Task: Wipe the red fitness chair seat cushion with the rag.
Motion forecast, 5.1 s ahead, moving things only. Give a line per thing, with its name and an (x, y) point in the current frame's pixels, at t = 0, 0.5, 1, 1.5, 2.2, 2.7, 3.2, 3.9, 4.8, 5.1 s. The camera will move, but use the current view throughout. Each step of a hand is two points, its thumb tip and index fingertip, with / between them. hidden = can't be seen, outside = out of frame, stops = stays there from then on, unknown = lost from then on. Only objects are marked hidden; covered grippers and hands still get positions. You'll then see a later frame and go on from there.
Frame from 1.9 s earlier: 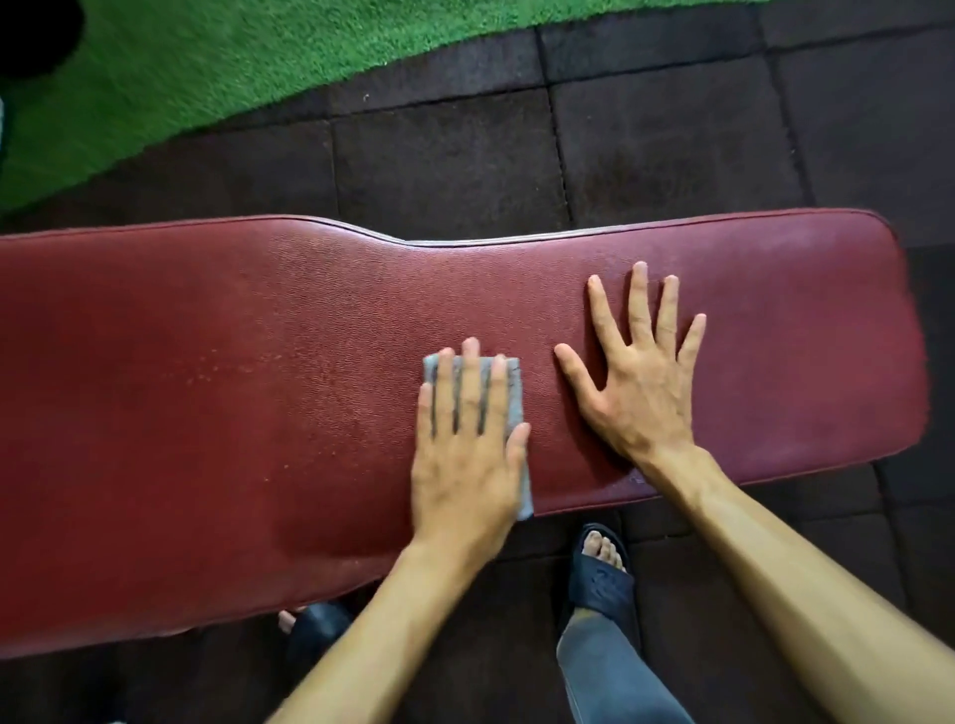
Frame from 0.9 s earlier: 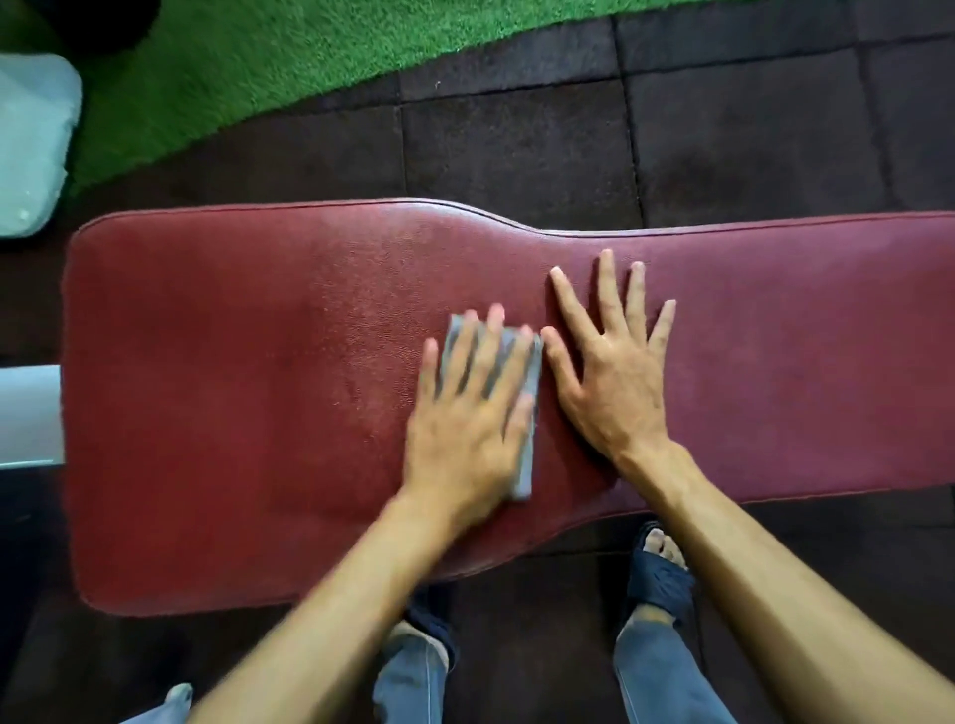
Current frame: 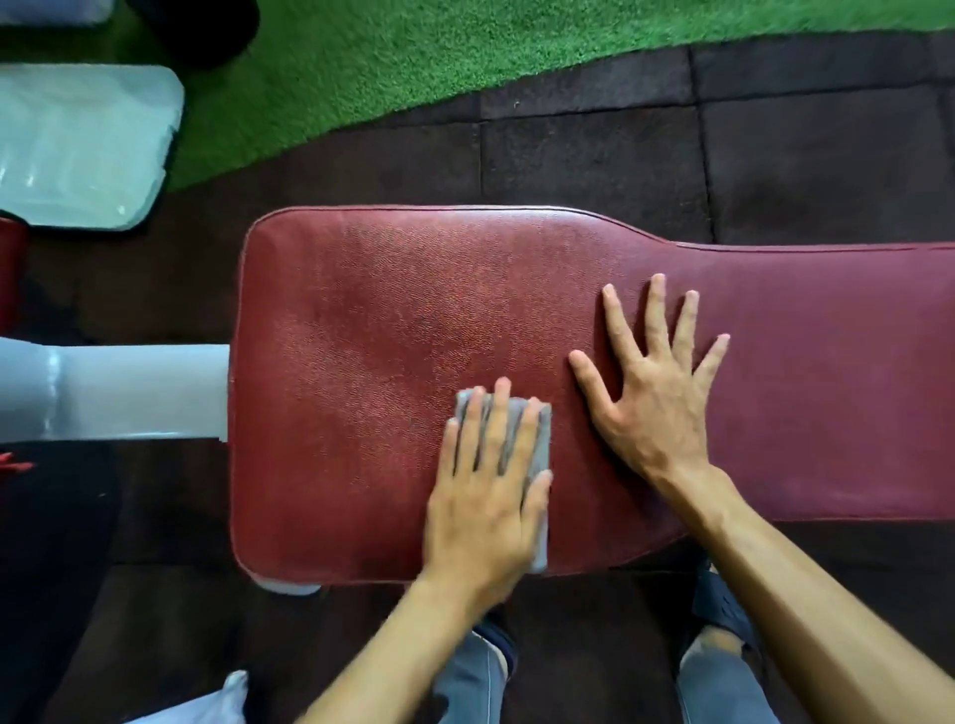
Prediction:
folded grey rag: (501, 478) (434, 462) (472, 437) (569, 433) (654, 292) (752, 301) (895, 379) (947, 316) outside outside
left hand: (547, 479)/(534, 408) (480, 456)/(461, 386) (519, 434)/(499, 361) (622, 434)/(600, 361) (690, 286)/(659, 229) (788, 294)/(755, 240) (869, 332)/(838, 275) (820, 345)/(781, 285) outside/(938, 279) outside/(945, 276)
right hand: (578, 356)/(614, 290) (576, 351)/(612, 287) (579, 354)/(613, 290) (674, 389)/(701, 323) (892, 397)/(915, 330) outside outside (914, 314)/(953, 259) outside outside

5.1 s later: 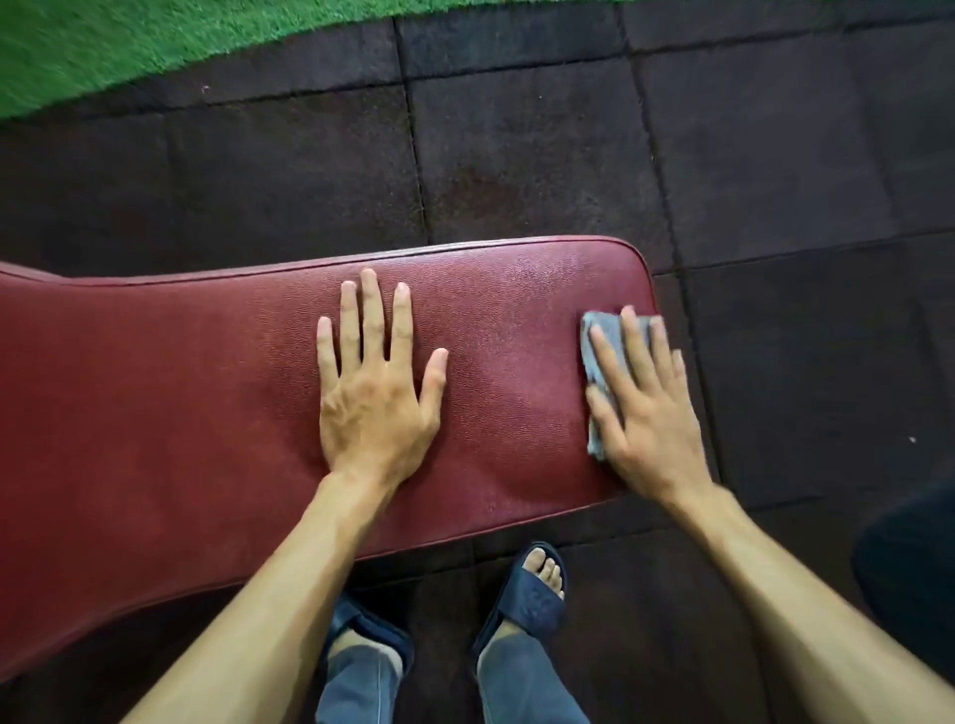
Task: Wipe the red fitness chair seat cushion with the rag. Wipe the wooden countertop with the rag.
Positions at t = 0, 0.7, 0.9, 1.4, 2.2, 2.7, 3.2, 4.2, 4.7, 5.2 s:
folded grey rag: (621, 384) (535, 374) (541, 412) outside hidden hidden outside outside outside outside
left hand: (431, 352)/(388, 289) (431, 352)/(391, 292) (434, 371)/(403, 312) outside unknown
right hand: (590, 387)/(598, 326) (524, 383)/(534, 322) (539, 412)/(553, 353) outside unknown

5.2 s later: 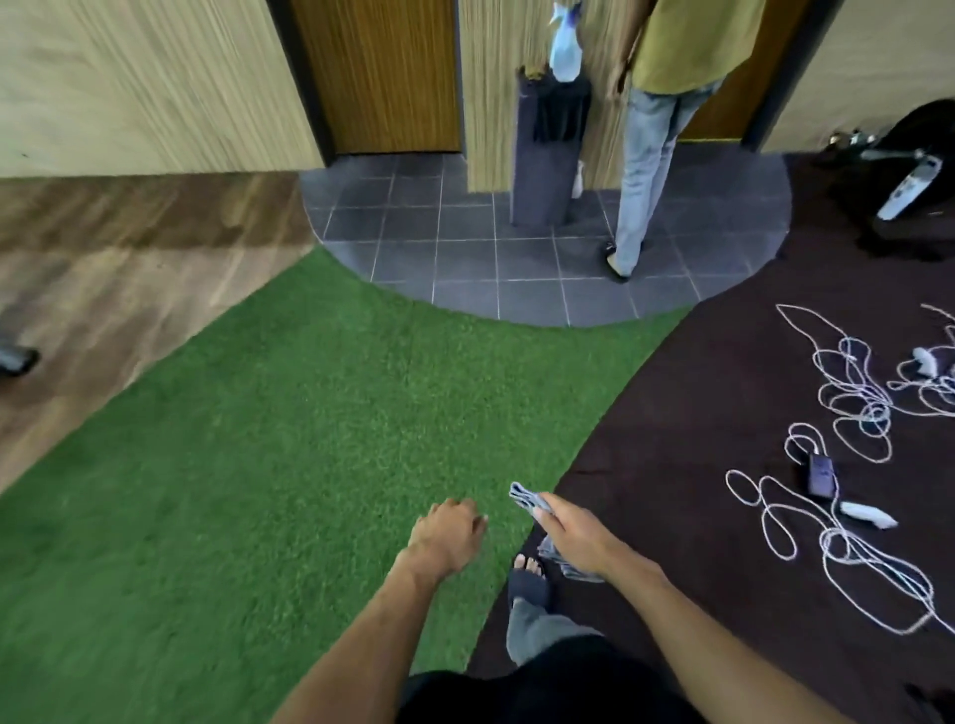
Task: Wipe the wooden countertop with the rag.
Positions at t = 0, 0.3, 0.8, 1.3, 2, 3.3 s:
folded grey rag: (548, 531) (542, 348) (504, 193) (498, 70) outside outside
left hand: (484, 517)/(468, 524) (495, 338)/(482, 349) (468, 182)/(462, 195) (470, 46)/(465, 59) outside outside
right hand: (535, 509)/(528, 502) (530, 329)/(525, 332) (496, 178)/(494, 186) (493, 58)/(494, 69) outside outside

